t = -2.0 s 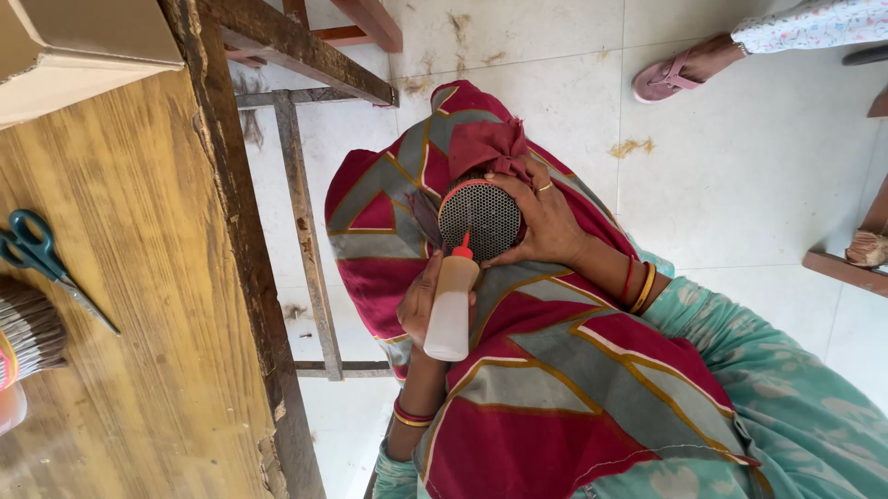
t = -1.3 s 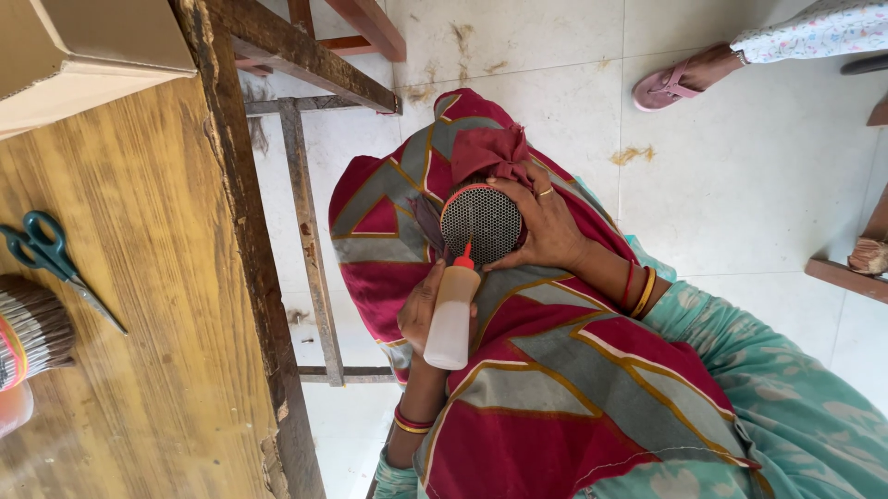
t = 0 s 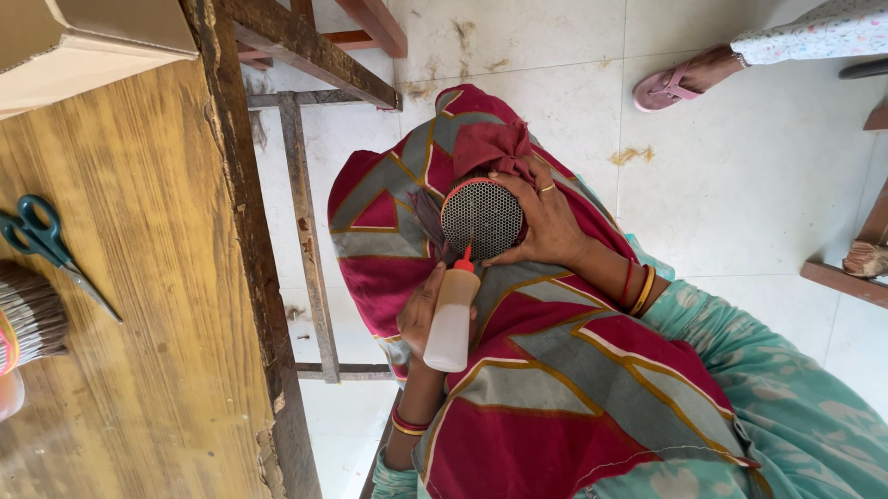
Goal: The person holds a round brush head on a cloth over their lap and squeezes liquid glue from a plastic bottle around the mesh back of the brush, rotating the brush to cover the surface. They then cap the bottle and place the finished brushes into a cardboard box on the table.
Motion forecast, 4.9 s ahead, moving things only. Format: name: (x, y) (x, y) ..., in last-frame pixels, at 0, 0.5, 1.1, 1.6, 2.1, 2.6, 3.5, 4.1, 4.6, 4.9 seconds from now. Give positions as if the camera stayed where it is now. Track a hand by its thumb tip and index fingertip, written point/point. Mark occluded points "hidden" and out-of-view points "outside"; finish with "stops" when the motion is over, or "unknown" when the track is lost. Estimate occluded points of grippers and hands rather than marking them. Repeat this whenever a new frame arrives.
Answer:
plastic glue bottle with red nozzle: (452, 317) (452, 316) (453, 313) (453, 317) (453, 319) (451, 322) (447, 327) (449, 313) (390, 251) (397, 237)
round mesh-backed brush head: (481, 219) (480, 216) (482, 214) (482, 213) (480, 213) (478, 210) (475, 208) (474, 225) (478, 243) (480, 248)
left hand: (475, 300)/(435, 266) (474, 297)/(437, 267) (474, 297)/(442, 271) (477, 297)/(437, 266) (475, 299)/(436, 269) (474, 303)/(434, 273) (471, 307)/(432, 278) (473, 293)/(441, 261) (392, 246)/(401, 223) (402, 233)/(419, 217)
right hand: (490, 265)/(498, 176) (489, 263)/(497, 175) (489, 261)/(500, 171) (489, 260)/(498, 171) (487, 260)/(496, 170) (486, 257)/(495, 166) (483, 257)/(491, 165) (485, 268)/(489, 182) (490, 292)/(490, 198) (490, 300)/(481, 199)

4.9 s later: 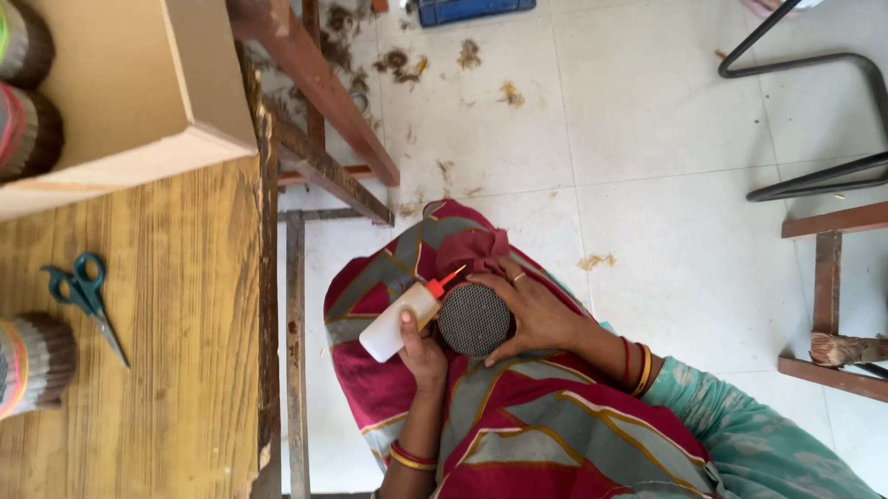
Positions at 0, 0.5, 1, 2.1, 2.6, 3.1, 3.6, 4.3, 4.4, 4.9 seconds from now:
plastic glue bottle with red nozzle: (402, 320) (409, 318) (418, 360) (456, 362) (458, 361) (458, 363) stops
round mesh-backed brush head: (475, 319) (475, 314) (478, 304) stops
left hand: (406, 315)/(420, 300) (410, 314)/(422, 293) (433, 346)/(415, 318) (476, 343)/(433, 316) (476, 341)/(434, 314) (480, 343)/(434, 318) (477, 347)/(434, 319) stops
right hand: (490, 366)/(470, 277) (493, 355)/(465, 260) (493, 346)/(473, 264) stops

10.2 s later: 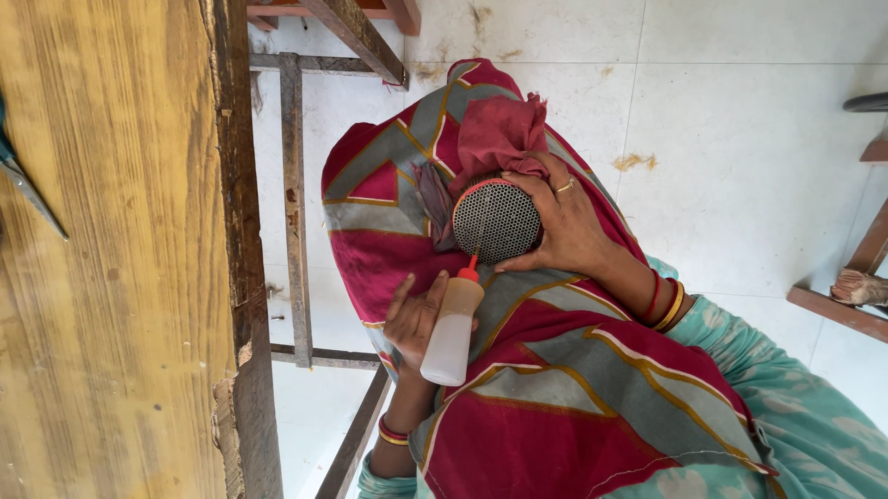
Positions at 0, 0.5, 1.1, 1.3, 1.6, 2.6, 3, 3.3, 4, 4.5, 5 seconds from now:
plastic glue bottle with red nozzle: (452, 328) (452, 328) (453, 335) (455, 332) (451, 333) (452, 334) (453, 335) (400, 309) (438, 193) (410, 186) (430, 279)
round mesh-backed brush head: (495, 222) (496, 219) (496, 218) (497, 217) (497, 217) (497, 214) (496, 212) (497, 214) (506, 246) (505, 231) (506, 231)
dull red cloth rag: (501, 134) (501, 134) (501, 134) (501, 134) (501, 134) (501, 134) (501, 134) (501, 134) (517, 161) (508, 129) (508, 129)
left hand: (478, 314)/(439, 272) (477, 312)/(439, 272) (479, 321)/(440, 278) (481, 316)/(441, 274) (480, 319)/(440, 275) (478, 320)/(439, 277) (478, 319)/(441, 278) (420, 300)/(410, 267) (442, 183)/(468, 177) (398, 178)/(441, 170) (448, 268)/(432, 231)
right hand: (501, 271)/(509, 177) (502, 269)/(510, 174) (501, 269)/(510, 172) (501, 269)/(509, 172) (503, 267)/(511, 172) (502, 265)/(513, 168) (501, 264)/(511, 166) (502, 265)/(511, 168) (527, 174)/(519, 153) (515, 293)/(510, 181) (513, 284)/(508, 182)

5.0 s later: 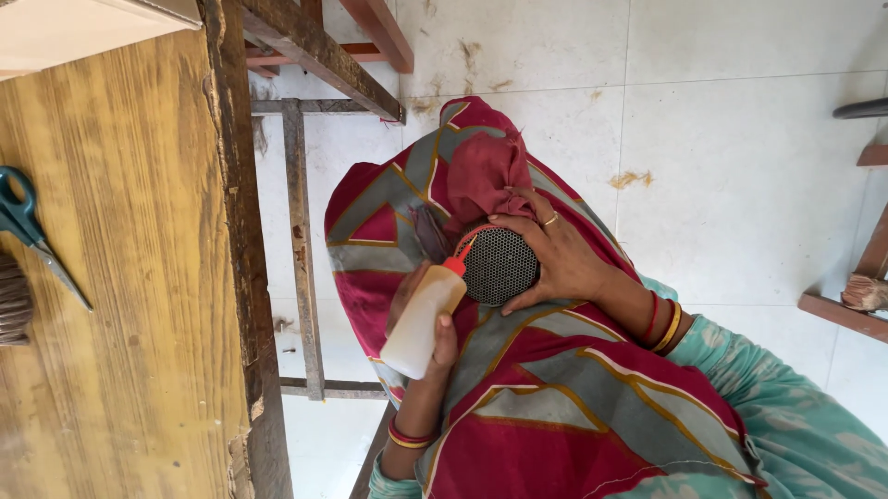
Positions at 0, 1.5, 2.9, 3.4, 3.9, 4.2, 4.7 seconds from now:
plastic glue bottle with red nozzle: (425, 317) (454, 326) (455, 333) (453, 337) stops
left hand: (440, 308)/(425, 269) (481, 313)/(449, 281) (482, 318)/(445, 281) (480, 323)/(438, 280) stops

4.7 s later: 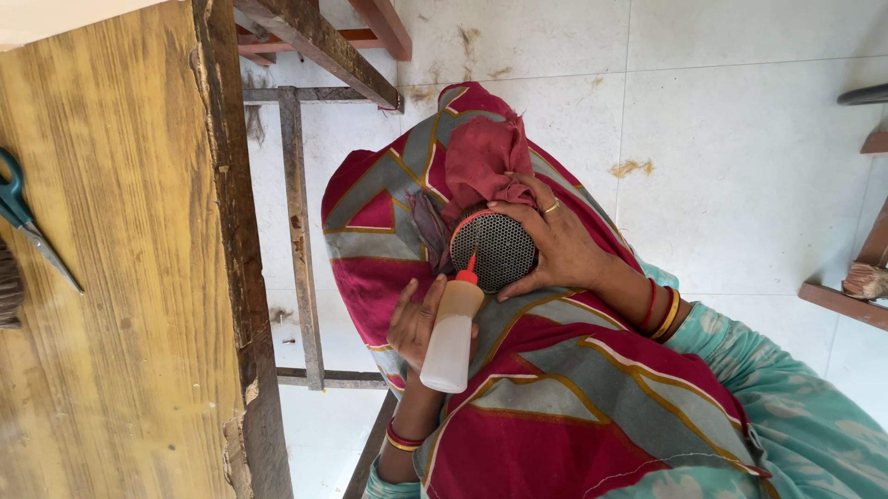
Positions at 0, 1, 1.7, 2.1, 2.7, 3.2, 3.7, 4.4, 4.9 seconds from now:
left hand: (476, 317)/(437, 277) (476, 319)/(436, 280) (474, 320)/(432, 279) (476, 320)/(434, 281) (475, 321)/(435, 283) (474, 321)/(434, 285) (475, 326)/(434, 287) (473, 329)/(434, 292) (475, 332)/(435, 295)

